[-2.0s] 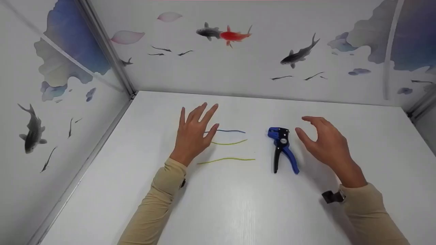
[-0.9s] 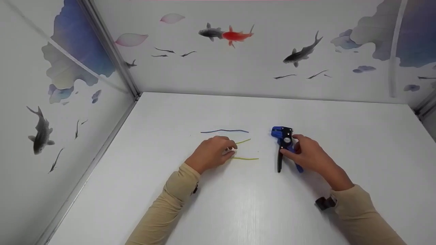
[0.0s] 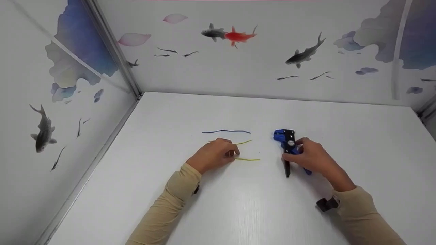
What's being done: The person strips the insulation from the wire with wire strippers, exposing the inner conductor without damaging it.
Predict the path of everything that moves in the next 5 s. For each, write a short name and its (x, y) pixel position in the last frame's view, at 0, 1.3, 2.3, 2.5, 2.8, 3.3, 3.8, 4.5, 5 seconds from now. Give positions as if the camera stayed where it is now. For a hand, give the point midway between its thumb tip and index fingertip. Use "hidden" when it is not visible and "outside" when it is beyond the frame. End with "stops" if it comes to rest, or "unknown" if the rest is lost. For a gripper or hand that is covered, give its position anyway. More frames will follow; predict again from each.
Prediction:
blue and black wire stripper: (290, 146) (292, 144) (288, 129) (288, 129) (288, 132) (293, 140) (289, 147) (288, 151) (287, 152)
long yellow wire: (236, 158) (237, 153) (240, 139) (239, 132) (239, 130) (241, 130) (243, 133) (246, 134) (247, 136)
left hand: (238, 158) (240, 154) (241, 141) (240, 135) (240, 133) (242, 134) (245, 137) (247, 137) (249, 138)
right hand: (291, 151) (295, 151) (290, 131) (294, 127) (290, 128) (293, 133) (286, 139) (287, 147) (287, 149)

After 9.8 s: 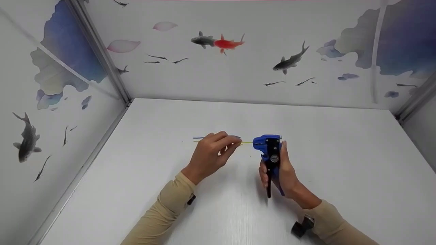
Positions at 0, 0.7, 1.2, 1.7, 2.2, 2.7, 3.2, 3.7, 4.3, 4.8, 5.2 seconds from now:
blue and black wire stripper: (273, 160) (274, 160) (274, 160) (275, 158) (274, 158) (272, 160) (272, 158) (275, 149) (279, 151) (275, 151) (275, 147)
long yellow wire: (242, 142) (242, 142) (243, 143) (244, 143) (243, 143) (242, 143) (241, 142) (241, 142) (239, 157) (237, 166) (237, 167)
left hand: (242, 144) (243, 145) (243, 145) (244, 146) (244, 146) (243, 146) (242, 145) (241, 145) (240, 158) (239, 167) (239, 168)
right hand: (276, 157) (277, 157) (278, 157) (279, 157) (278, 157) (274, 157) (272, 155) (274, 146) (279, 144) (277, 144) (276, 142)

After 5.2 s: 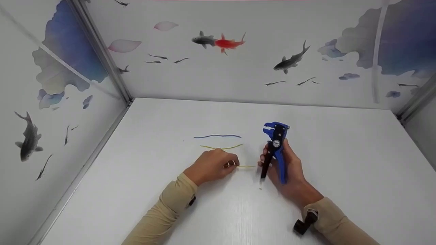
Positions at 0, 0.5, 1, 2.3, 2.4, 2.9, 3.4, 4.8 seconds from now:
long yellow wire: (237, 167) (235, 170) (226, 174) stops
short yellow wire: (222, 148) (222, 148) (222, 148) (222, 148) (222, 148) (233, 149) stops
left hand: (239, 167) (238, 170) (234, 161) (230, 151) stops

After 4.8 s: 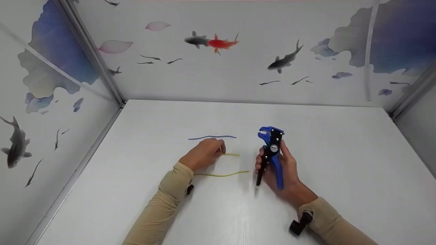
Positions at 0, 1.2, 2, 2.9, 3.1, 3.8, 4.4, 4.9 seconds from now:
blue and black wire stripper: (273, 150) (271, 152) (269, 154) (268, 156) stops
short yellow wire: (225, 154) (235, 137) (240, 136) (241, 138) stops
left hand: (226, 152) (237, 140) (241, 139) stops
right hand: (273, 147) (271, 147) (270, 149) (269, 153) (268, 153) (269, 157) stops

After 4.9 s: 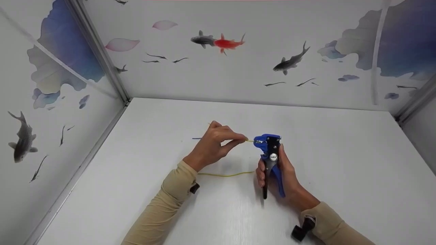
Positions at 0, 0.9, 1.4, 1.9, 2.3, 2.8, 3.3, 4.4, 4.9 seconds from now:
short yellow wire: (248, 140) (249, 141) (250, 142) (250, 141) (249, 141) (247, 140) (247, 140) (246, 140) (243, 148)

